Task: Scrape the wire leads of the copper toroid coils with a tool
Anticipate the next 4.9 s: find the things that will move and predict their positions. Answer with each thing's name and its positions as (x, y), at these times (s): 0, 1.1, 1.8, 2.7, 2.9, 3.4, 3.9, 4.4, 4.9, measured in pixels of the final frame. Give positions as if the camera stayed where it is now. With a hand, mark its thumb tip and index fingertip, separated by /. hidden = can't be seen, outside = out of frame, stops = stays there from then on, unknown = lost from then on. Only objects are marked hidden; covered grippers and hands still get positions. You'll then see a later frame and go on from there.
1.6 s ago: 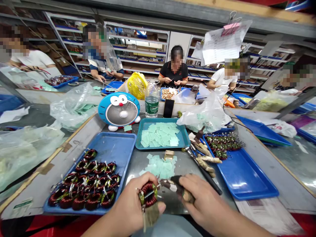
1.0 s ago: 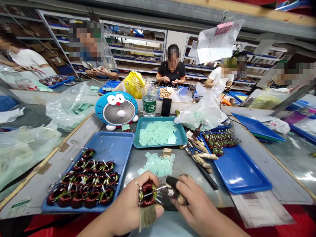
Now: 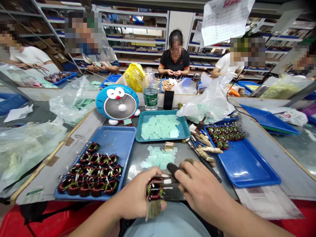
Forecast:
copper toroid coil: (155, 190) (162, 193) (165, 188) (165, 190) (165, 188) (165, 186) (164, 197) (161, 202) (156, 192)
pliers with taped handles: (173, 184) (182, 185) (192, 181) (191, 184) (190, 183) (190, 181) (193, 199) (189, 197) (186, 198)
left hand: (163, 207)/(163, 188) (174, 218)/(164, 197) (176, 214)/(171, 192) (176, 212)/(167, 197) (177, 206)/(170, 194) (175, 204)/(171, 191) (180, 214)/(171, 199) (174, 221)/(168, 203) (171, 203)/(163, 194)
right hand: (184, 182)/(179, 183) (194, 184)/(188, 184) (196, 188)/(196, 188) (194, 190)/(195, 191) (196, 188)/(195, 189) (193, 187)/(193, 188) (204, 199)/(197, 197) (200, 196)/(195, 197) (197, 198)/(193, 197)

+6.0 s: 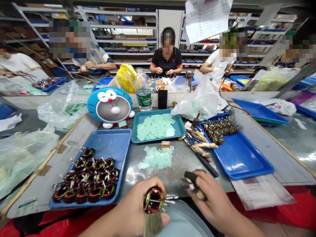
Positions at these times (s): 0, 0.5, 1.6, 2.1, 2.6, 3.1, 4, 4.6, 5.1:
copper toroid coil: (154, 200) (155, 203) (160, 200) (160, 204) (161, 198) (157, 200) (157, 226) (151, 178) (151, 179)
pliers with taped handles: (194, 188) (177, 185) (187, 187) (182, 190) (184, 183) (187, 197) (188, 212) (176, 190) (173, 193)
left hand: (167, 224)/(161, 205) (168, 229)/(156, 212) (160, 223)/(155, 207) (162, 228)/(157, 209) (168, 222)/(158, 206) (171, 218)/(163, 204) outside/(165, 227) (164, 187)/(159, 169) (164, 182)/(157, 176)
right hand: (191, 190)/(185, 187) (189, 181)/(184, 184) (197, 183)/(191, 184) (194, 186)/(189, 188) (193, 180)/(189, 181) (196, 195)/(191, 196) (190, 209)/(179, 200) (183, 196)/(178, 193) (186, 192)/(180, 192)

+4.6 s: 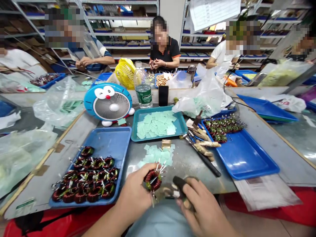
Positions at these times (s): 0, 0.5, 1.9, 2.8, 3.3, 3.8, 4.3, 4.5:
copper toroid coil: (153, 180) (153, 182) (157, 176) (154, 187) (155, 177) (156, 181) (157, 185) (159, 185)
pliers with taped handles: (179, 194) (176, 197) (180, 180) (177, 185) (178, 192) (183, 190) stops
left hand: (167, 191)/(161, 171) (166, 185)/(159, 179) (152, 179)/(154, 175) (170, 195)/(163, 184) (164, 178)/(157, 173) (166, 181)/(160, 177) (167, 194)/(161, 186) (170, 195)/(164, 187)
right hand: (186, 200)/(180, 197) (190, 197)/(183, 197) (183, 184)/(177, 177) (173, 194)/(173, 190) (184, 194)/(180, 194) (180, 202)/(181, 203) (184, 194)/(184, 195) (189, 187)/(186, 189)

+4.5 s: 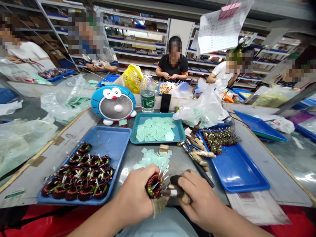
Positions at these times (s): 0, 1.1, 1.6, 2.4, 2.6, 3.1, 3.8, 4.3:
copper toroid coil: (155, 186) (159, 185) (156, 185) (156, 186) (153, 189) (154, 186) (157, 184) (161, 182)
pliers with taped handles: (176, 192) (183, 188) (185, 189) (184, 187) (183, 185) (176, 190) (180, 191) (181, 188)
left hand: (165, 196)/(160, 187) (158, 186)/(160, 181) (163, 189)/(159, 187) (165, 193)/(159, 189) (169, 195)/(163, 188) (170, 191)/(162, 185) (165, 190)/(160, 186) (169, 191)/(162, 187)
right hand: (184, 191)/(180, 193) (184, 185)/(179, 183) (191, 185)/(186, 185) (196, 185)/(188, 184) (191, 187)/(187, 185) (173, 197)/(174, 197) (175, 207)/(177, 202) (184, 193)/(182, 194)

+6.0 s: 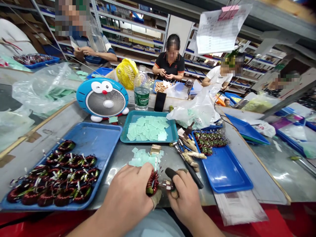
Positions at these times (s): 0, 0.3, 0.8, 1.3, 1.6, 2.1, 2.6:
copper toroid coil: (152, 182) (150, 183) (145, 192) (144, 192) (146, 193) (149, 171) (153, 177)
pliers with taped handles: (170, 186) (173, 189) (175, 191) (170, 194) (167, 199) (178, 178) (186, 171)
left hand: (149, 186)/(149, 183) (150, 186)/(148, 183) (154, 193)/(151, 191) (162, 200)/(155, 190) (162, 200)/(157, 186) (162, 178)/(155, 160) (165, 184)/(160, 170)
right hand: (172, 185)/(167, 180) (174, 188)/(170, 186) (183, 192)/(178, 191) (169, 196)/(171, 202) (158, 199)/(159, 204) (171, 185)/(167, 178) (175, 173)/(170, 165)

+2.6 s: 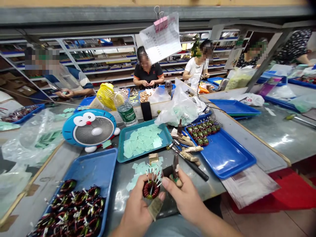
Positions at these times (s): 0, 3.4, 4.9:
copper toroid coil: (151, 188) (205, 139) (205, 139)
pliers with taped handles: (176, 172) (186, 174) (180, 178)
copper toroid coil: (93, 193) (108, 176) (140, 193)
left hand: (162, 192)/(155, 179) (95, 171)/(99, 176) (150, 208)/(145, 182)
right hand: (164, 179)/(161, 172) (176, 185)/(176, 179) (153, 211)/(151, 188)

